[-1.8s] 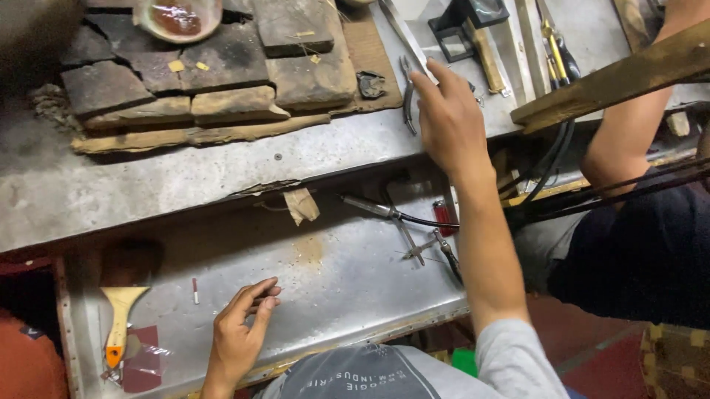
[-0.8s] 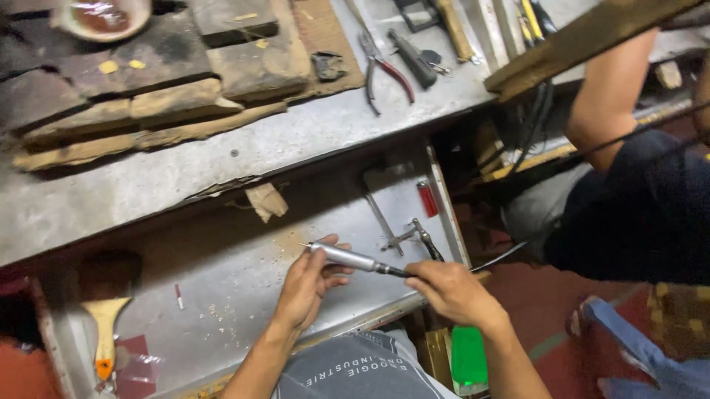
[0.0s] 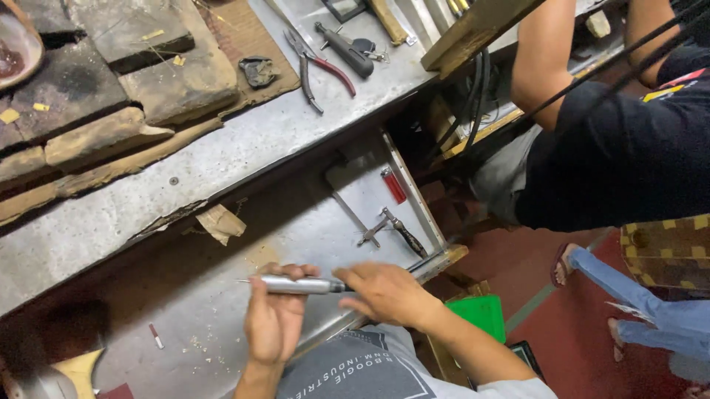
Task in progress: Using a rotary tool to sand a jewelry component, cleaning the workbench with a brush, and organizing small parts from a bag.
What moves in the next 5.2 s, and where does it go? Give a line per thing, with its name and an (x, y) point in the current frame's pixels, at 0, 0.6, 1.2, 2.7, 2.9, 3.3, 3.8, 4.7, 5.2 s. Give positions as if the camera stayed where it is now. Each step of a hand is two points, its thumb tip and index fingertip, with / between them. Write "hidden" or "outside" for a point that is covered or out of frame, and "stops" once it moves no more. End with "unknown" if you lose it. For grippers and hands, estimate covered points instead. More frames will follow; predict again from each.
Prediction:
silver rotary tool handpiece with black cable: (297, 285) (430, 180) hidden hidden hidden hidden hidden hidden hidden
jeweler's saw: (368, 225) (368, 225) (368, 225) (573, 136) outside (607, 5) hidden hidden hidden
wooden-handled paintbrush: (78, 366) (78, 366) (78, 366) (78, 366) (78, 366) (78, 366) (74, 371) (268, 306) (324, 262)
left hand: (250, 281)/(277, 274) (221, 301)/(234, 287) (218, 306)/(230, 293) (220, 298)/(241, 302) (217, 299)/(239, 303) (212, 309)/(232, 311) (96, 396)/(47, 398) (249, 331)/(253, 314) (208, 313)/(210, 285)
right hand: (347, 301)/(348, 275) (445, 196)/(459, 199) (426, 178)/(420, 169) (570, 148)/(496, 101) outside (615, 38)/outside (368, 212)/(360, 212) (299, 250)/(275, 248) (308, 281)/(307, 271)

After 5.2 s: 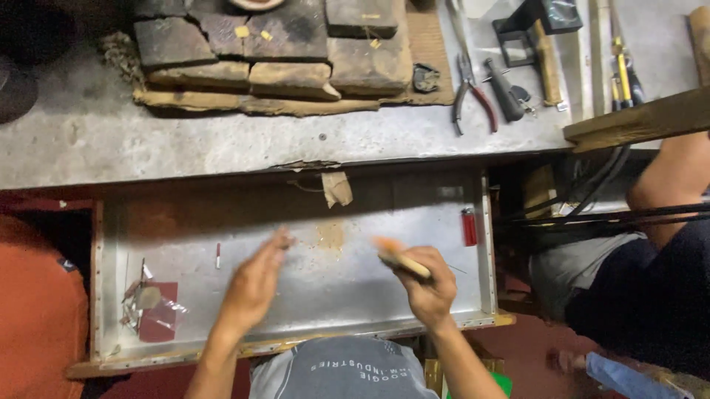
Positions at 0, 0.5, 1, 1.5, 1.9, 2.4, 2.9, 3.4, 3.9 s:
wooden-handled paintbrush: (408, 263) (389, 288) (434, 283) (432, 275) stops
left hand: (285, 257)/(294, 234) (325, 283)/(333, 253) (215, 286)/(214, 276) (224, 323)/(219, 318) (232, 297)/(231, 286) (237, 301)/(242, 291) (241, 311)/(240, 301) (239, 318)/(240, 310) (307, 296)/(296, 272)
right hand: (382, 273)/(387, 264) (383, 274)/(379, 259) (414, 280)/(407, 272) (303, 291)/(305, 293) (278, 275)/(272, 267) (266, 290)/(253, 284) (279, 294)/(262, 288) (281, 301)/(277, 298) (293, 273)/(286, 265)

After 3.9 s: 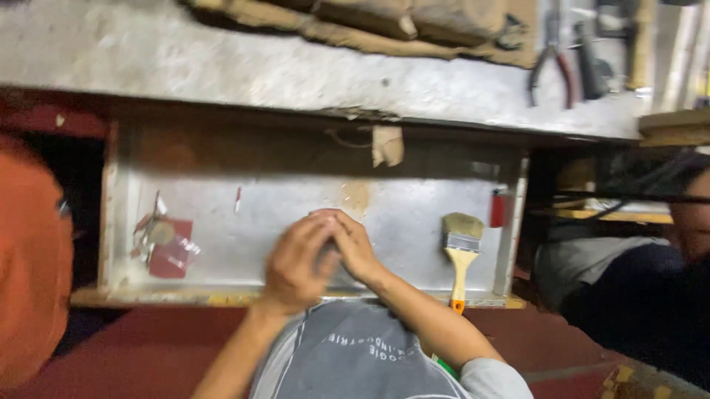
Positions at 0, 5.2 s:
left hand: (340, 256)/(331, 229) (283, 216)/(287, 202)
right hand: (321, 230)/(313, 220) (560, 168)/(550, 166)

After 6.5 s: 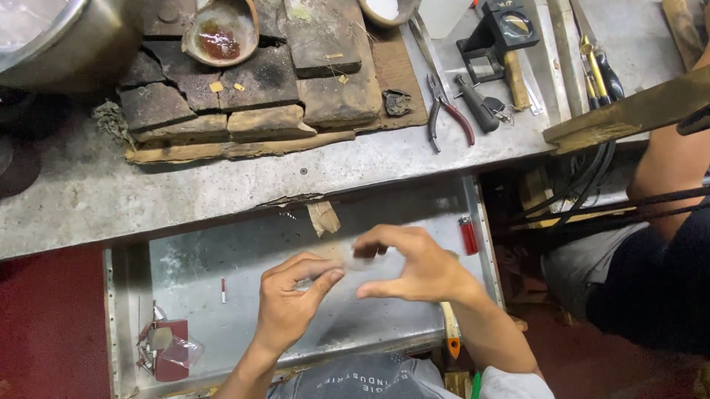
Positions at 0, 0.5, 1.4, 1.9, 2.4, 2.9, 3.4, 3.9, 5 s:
small clear plastic bag: (344, 260) (343, 282) (347, 278) (319, 298) (312, 307) (322, 278) (309, 287) (285, 298) (165, 343)
left hand: (340, 272)/(342, 267) (335, 273)/(334, 291) (314, 277)/(336, 272) (307, 304)/(287, 262) (298, 285)/(335, 307) (267, 308)/(302, 290) (266, 292)/(283, 303) (263, 290)/(268, 303) (192, 334)/(152, 307)
right hand: (360, 300)/(353, 248) (353, 281)/(368, 295) (361, 290)/(365, 284) (352, 286)/(350, 280) (332, 303)/(327, 255) (350, 263)/(358, 261) (356, 273)/(355, 279) (330, 284)/(304, 282) (253, 356)/(249, 351)

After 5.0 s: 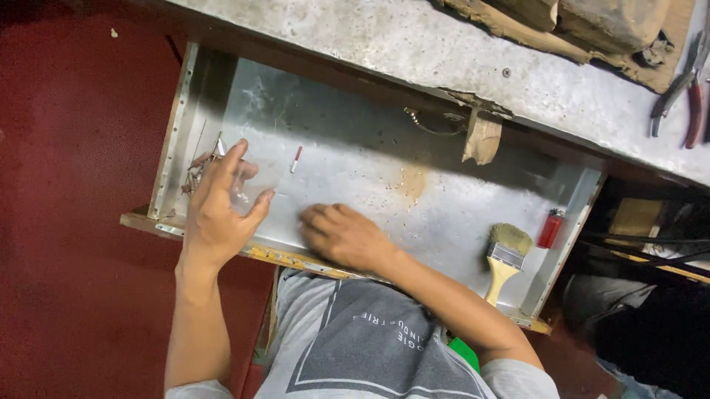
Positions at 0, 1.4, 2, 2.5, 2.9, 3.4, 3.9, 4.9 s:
small clear plastic bag: (242, 188) (283, 190) (286, 189) (305, 196) (333, 219) (329, 215) (308, 203) (314, 201)
left hand: (268, 192)/(243, 143) (297, 199)/(287, 156) (300, 199)/(291, 156) (314, 205)/(311, 162) (326, 227)/(336, 187) (324, 216)/(333, 186) (315, 205)/(317, 172) (320, 204)/(324, 171)
right hand: (309, 241)/(305, 233) (320, 252)/(314, 248) (349, 251)/(342, 243) (351, 245)/(352, 247) (368, 222)/(363, 225) (375, 209)/(369, 206) (344, 245)/(344, 246) (357, 256)/(350, 248)

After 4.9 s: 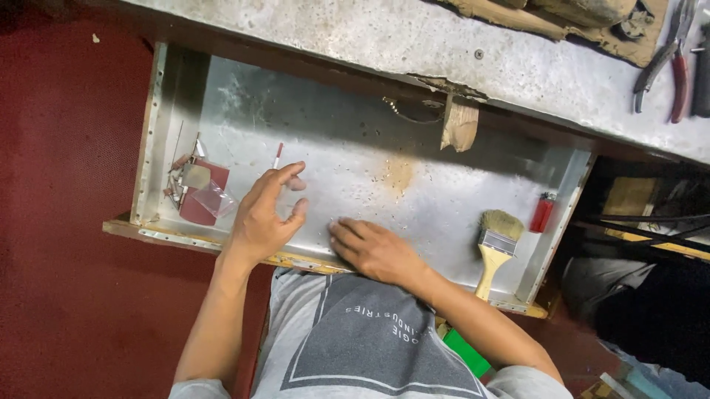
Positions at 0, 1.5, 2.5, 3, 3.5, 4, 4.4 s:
small clear plastic bag: (294, 197) (304, 204) (315, 210) (318, 210) (301, 202) stops
left hand: (302, 201)/(301, 166) (308, 208)/(313, 173) (314, 213)/(323, 179) (316, 215)/(324, 179) (305, 205)/(309, 169) stops
right hand: (344, 251)/(336, 243) (360, 236)/(358, 234) (358, 236)/(356, 239) (364, 218)/(362, 219) (360, 249)/(366, 251) (359, 245)/(366, 245) (373, 225)/(373, 229)

